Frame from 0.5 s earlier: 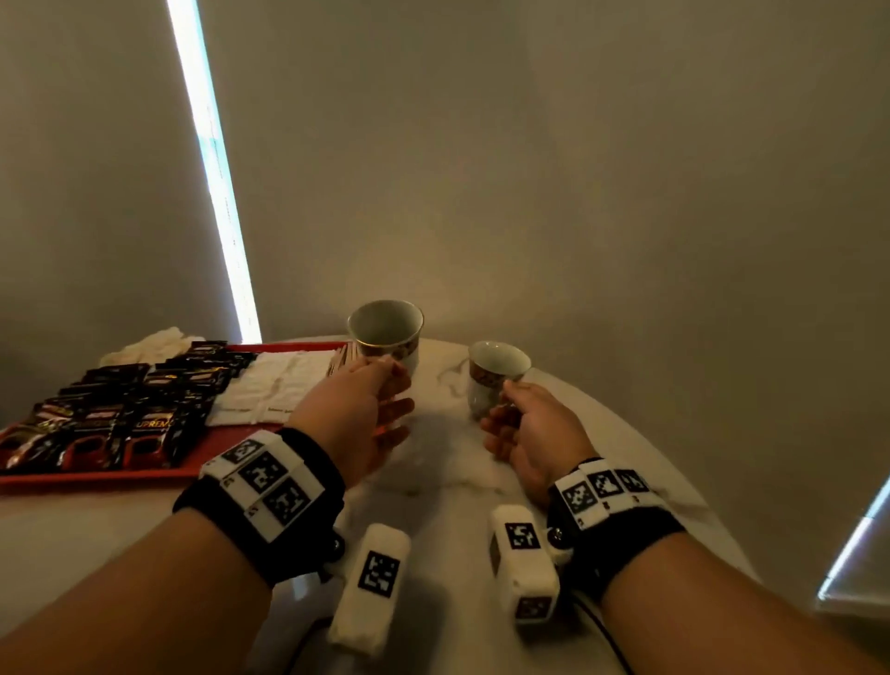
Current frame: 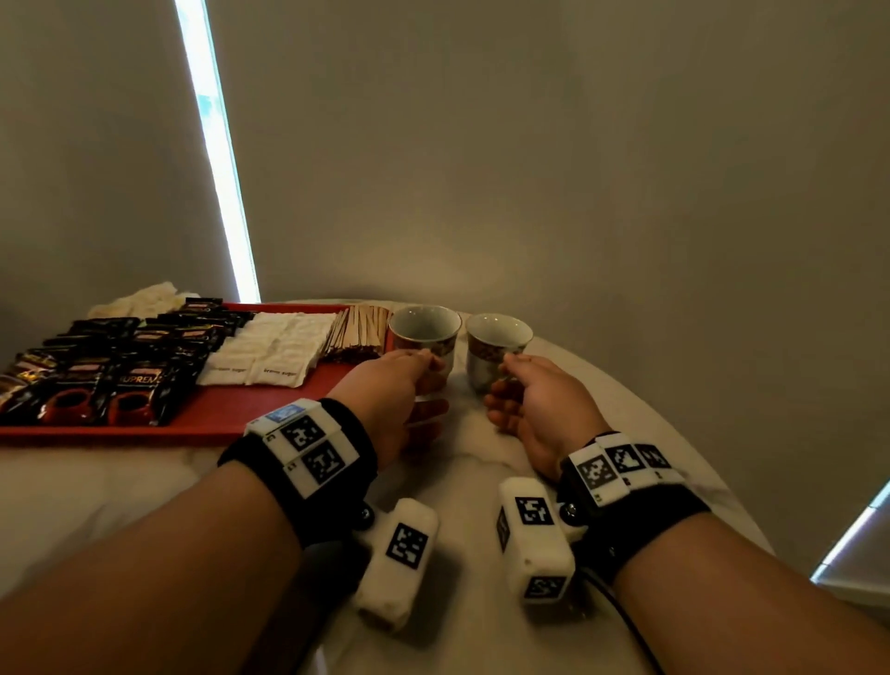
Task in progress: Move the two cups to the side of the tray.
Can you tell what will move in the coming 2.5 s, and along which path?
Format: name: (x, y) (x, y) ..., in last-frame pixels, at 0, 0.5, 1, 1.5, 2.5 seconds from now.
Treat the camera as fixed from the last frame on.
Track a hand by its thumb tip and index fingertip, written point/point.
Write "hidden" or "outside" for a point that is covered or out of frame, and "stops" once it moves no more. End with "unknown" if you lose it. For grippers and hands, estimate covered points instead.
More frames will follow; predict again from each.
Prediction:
white cup with patterned band: (496, 349) (488, 349) (481, 346) stops
left hand: (427, 355)/(445, 365) (434, 352)/(411, 355) (445, 353)/(413, 340) (445, 364)/(409, 336) (446, 368)/(410, 333)
right hand: (507, 357)/(497, 365) (492, 370)/(486, 365) (481, 364)/(480, 356) (483, 365)/(478, 357) (478, 363)/(472, 345)

